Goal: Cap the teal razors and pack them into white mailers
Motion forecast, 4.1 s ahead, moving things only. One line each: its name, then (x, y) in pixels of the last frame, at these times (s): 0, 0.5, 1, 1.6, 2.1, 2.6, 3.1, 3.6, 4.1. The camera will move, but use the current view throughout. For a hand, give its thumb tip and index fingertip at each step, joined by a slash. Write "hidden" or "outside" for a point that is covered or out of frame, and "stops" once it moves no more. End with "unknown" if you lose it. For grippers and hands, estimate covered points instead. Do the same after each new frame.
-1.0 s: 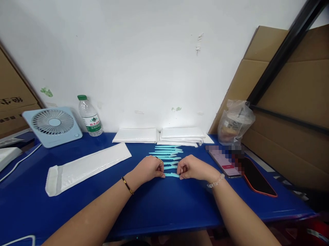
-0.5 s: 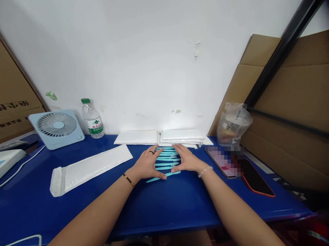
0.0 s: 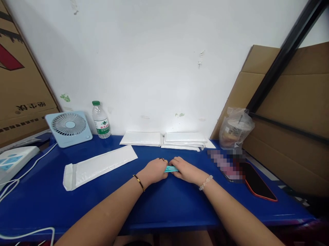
bunch of teal razors: (171, 169) (167, 170) (178, 167) (179, 161) (175, 167) (178, 176) (192, 157) (188, 163) (186, 167)
white padded mailer: (100, 165) (100, 165) (107, 165) (150, 168) (162, 166) (150, 154) (154, 158) (145, 156) (146, 157)
left hand: (167, 173)/(167, 169) (168, 169)/(169, 164) (120, 166)/(116, 151) (142, 145)/(148, 148) (154, 147)/(158, 149) (143, 144)/(147, 143) (145, 144)/(151, 144) (153, 158)/(159, 146) (146, 150)/(152, 147)
right hand: (173, 173)/(170, 168) (174, 173)/(172, 166) (190, 174)/(190, 172) (192, 168)/(191, 163) (182, 172)/(181, 167) (187, 182)/(191, 183) (191, 170)/(192, 171) (184, 168)/(184, 174) (192, 177)/(194, 177)

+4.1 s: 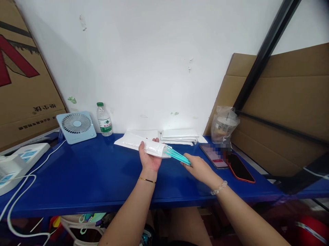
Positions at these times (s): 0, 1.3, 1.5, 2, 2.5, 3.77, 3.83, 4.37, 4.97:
white padded mailer: (144, 145) (153, 150) (155, 147) (157, 155) (156, 157) (176, 126) (175, 130) stops
white padded mailer: (142, 133) (142, 133) (142, 133) (142, 133) (142, 133) (142, 133) (142, 133) (139, 133) (149, 136)
left hand: (144, 142)/(149, 140) (154, 145)/(161, 141) (153, 143)/(161, 139) (159, 150)/(163, 147) (161, 157)/(165, 152) (147, 139)/(148, 138) (146, 140)/(147, 140) (143, 142)/(144, 142) (151, 131)/(146, 122)
right hand: (183, 163)/(185, 163) (174, 156)/(168, 146) (165, 149)/(161, 140) (172, 162)/(170, 163) (169, 172)/(163, 161) (187, 125)/(189, 127) (186, 126)/(189, 126) (154, 132)/(151, 132) (172, 141)/(164, 143)

